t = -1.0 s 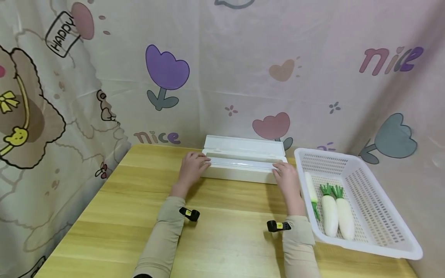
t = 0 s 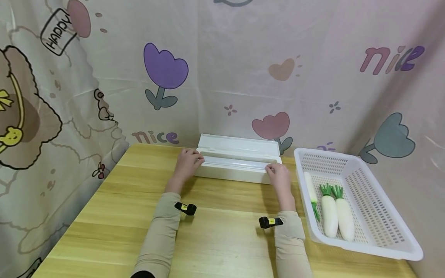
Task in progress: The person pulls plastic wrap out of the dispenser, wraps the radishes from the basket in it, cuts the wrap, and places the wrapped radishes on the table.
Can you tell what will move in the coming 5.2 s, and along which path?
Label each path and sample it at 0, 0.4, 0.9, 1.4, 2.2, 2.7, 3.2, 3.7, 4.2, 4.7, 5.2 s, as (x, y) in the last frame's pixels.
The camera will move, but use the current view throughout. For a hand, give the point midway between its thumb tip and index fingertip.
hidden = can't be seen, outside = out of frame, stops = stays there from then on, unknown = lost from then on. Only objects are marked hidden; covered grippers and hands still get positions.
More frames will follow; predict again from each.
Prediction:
clear plastic wrap sheet: (236, 164) (236, 162) (236, 159) (237, 155) (237, 150) (239, 144) (240, 141) (240, 140) (239, 145) (237, 165) (233, 195)
left hand: (199, 161) (198, 158) (199, 152) (200, 142) (198, 129) (198, 120) (196, 113) (193, 110) (189, 118) (181, 156) (185, 210)
right hand: (264, 169) (264, 167) (265, 161) (267, 152) (272, 139) (277, 130) (280, 123) (282, 123) (286, 134) (285, 172) (274, 224)

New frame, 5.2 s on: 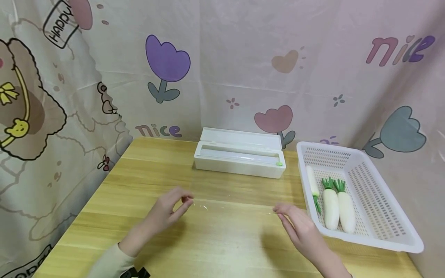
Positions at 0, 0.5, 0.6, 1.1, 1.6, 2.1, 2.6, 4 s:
clear plastic wrap sheet: (234, 188) (232, 191) (231, 188) (228, 172) (226, 178) (233, 195) (233, 199) (235, 199)
left hand: (187, 202) (184, 205) (183, 200) (176, 179) (173, 183) (182, 215) (186, 229) (187, 234)
right hand: (274, 216) (264, 218) (262, 211) (251, 174) (245, 193) (255, 234) (259, 244) (269, 251)

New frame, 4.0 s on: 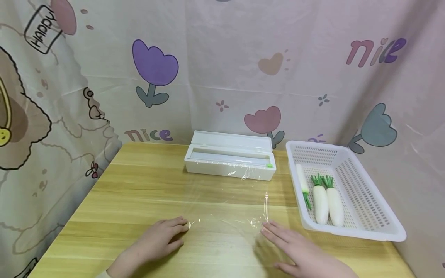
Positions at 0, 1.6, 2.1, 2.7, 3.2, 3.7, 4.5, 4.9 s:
white radish with green leaves: (303, 181) (303, 183) (305, 183) (307, 173) (311, 161) (305, 157) (244, 178) (229, 192)
right hand: (263, 249) (301, 177) (302, 177) (303, 170) (310, 160) (305, 156) (242, 180) (222, 195)

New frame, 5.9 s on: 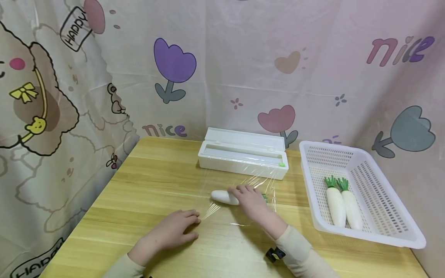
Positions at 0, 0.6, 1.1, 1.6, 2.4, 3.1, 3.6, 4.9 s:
clear plastic wrap sheet: (237, 197) (237, 195) (236, 194) (237, 191) (237, 189) (239, 185) stops
left hand: (194, 231) (194, 228) (193, 224) (193, 216) (195, 209) (199, 193) (200, 186) (201, 185)
right hand: (229, 199) (260, 218) (269, 232) (270, 231) (271, 223) (267, 204) (265, 192) (271, 193)

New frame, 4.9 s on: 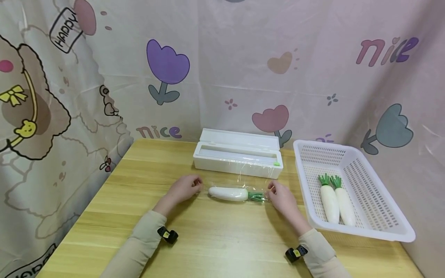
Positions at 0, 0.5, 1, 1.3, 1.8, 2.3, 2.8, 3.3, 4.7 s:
clear plastic wrap sheet: (236, 183) (236, 183) (234, 180) (233, 178) (232, 175) (235, 173) (237, 172) (236, 172) (242, 170)
white radish with green leaves: (234, 194) (234, 194) (234, 192) (234, 189) (234, 184) (234, 182) (235, 179) (234, 181) (239, 180)
left hand: (197, 186) (206, 191) (215, 196) (216, 190) (219, 185) (220, 182) (219, 178) (218, 179) (231, 172)
right hand: (266, 192) (259, 192) (238, 197) (237, 193) (236, 189) (237, 184) (238, 183) (255, 168) (272, 161)

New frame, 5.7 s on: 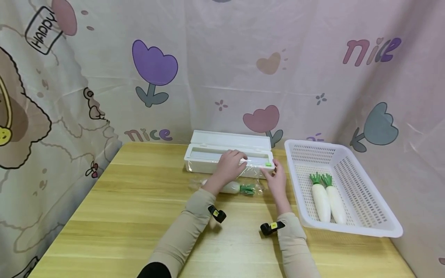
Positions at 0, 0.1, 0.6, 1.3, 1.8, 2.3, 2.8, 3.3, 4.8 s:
small green cutter slider: (268, 164) (268, 164) (268, 163) (266, 164) (264, 163) (251, 162) (232, 161) (222, 160) (197, 158)
left hand: (243, 162) (248, 161) (267, 165) (264, 165) (261, 165) (247, 164) (228, 162) (217, 160) (191, 158)

